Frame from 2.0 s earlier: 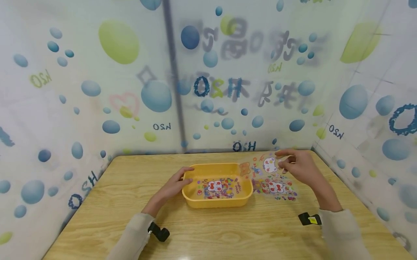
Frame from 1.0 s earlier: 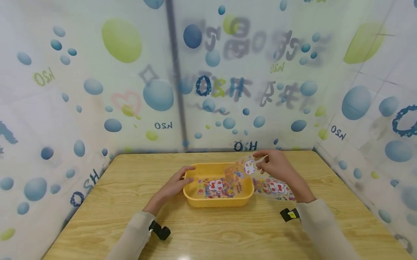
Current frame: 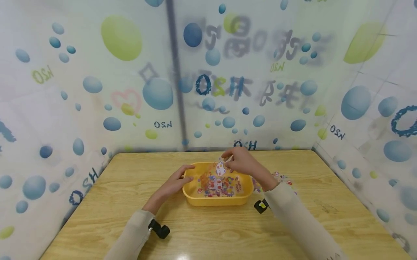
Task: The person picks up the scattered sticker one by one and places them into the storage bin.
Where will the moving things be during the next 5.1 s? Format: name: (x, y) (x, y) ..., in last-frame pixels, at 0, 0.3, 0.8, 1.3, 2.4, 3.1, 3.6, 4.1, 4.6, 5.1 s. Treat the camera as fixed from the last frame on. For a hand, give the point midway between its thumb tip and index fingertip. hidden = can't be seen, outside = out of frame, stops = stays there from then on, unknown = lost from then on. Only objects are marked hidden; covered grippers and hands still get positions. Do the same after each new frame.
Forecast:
clear sticker sheet with brown bear and white cat: (216, 172) (212, 174) (214, 180) (216, 183) (218, 184) stops
right hand: (220, 161) (215, 163) (218, 166) (225, 174) (226, 173) (228, 178) (229, 180) (230, 181) (227, 178) (233, 168)

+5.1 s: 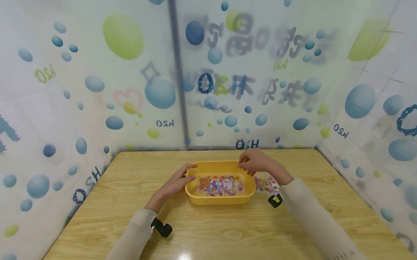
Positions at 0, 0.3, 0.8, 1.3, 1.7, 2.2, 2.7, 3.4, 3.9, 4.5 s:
clear sticker sheet with red and white character: (271, 184) (271, 184) (271, 184) (271, 184) (278, 184) (281, 182) (281, 182) (282, 181) (284, 177) (286, 170)
right hand: (236, 167) (252, 165) (275, 172) (290, 180) (289, 182) (293, 181) (293, 181) (294, 181) (295, 175) (297, 168)

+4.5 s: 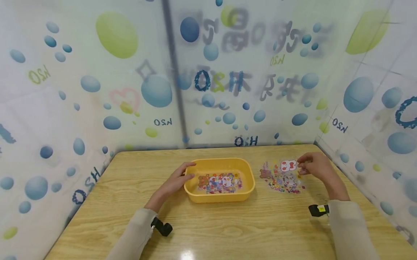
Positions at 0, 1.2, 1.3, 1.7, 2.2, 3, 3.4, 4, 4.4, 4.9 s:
clear sticker sheet with red and white character: (284, 167) (282, 154) (281, 154) (279, 152) (275, 151) (263, 151) (254, 150) (240, 152) (228, 159) (215, 166)
right hand: (296, 164) (295, 152) (295, 152) (292, 150) (289, 149) (276, 148) (266, 145) (249, 145) (234, 150) (219, 156)

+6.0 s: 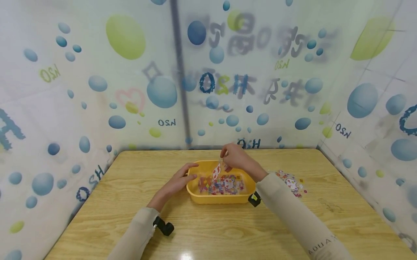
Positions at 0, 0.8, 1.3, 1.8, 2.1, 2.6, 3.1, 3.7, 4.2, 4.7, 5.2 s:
clear sticker sheet with red and white character: (214, 174) (216, 177) (217, 179) (220, 181) stops
right hand: (219, 159) (222, 163) (224, 165) (229, 170) (231, 171) (232, 171) (232, 175) (231, 176) (232, 178) (232, 172) (238, 165)

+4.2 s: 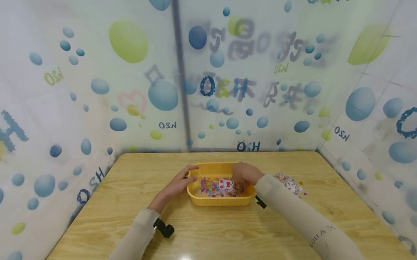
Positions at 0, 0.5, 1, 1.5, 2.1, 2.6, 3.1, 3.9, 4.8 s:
right hand: (232, 180) (232, 174) (238, 167) (254, 166) (264, 173) (275, 176) (295, 180) (295, 182) (295, 183)

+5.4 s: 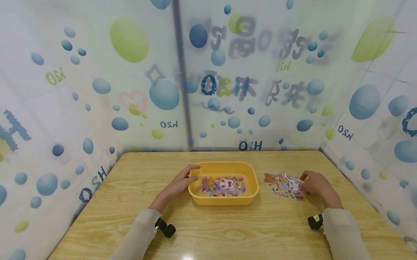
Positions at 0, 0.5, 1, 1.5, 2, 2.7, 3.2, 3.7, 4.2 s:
clear sticker sheet with brown bear and white cat: (285, 183) (285, 183) (285, 183) (285, 182) (287, 180) (289, 176) (289, 172) (290, 167) (289, 163)
right hand: (298, 183) (300, 182) (299, 184) (298, 180) (301, 177) (303, 169) (303, 165) (305, 160) (305, 156)

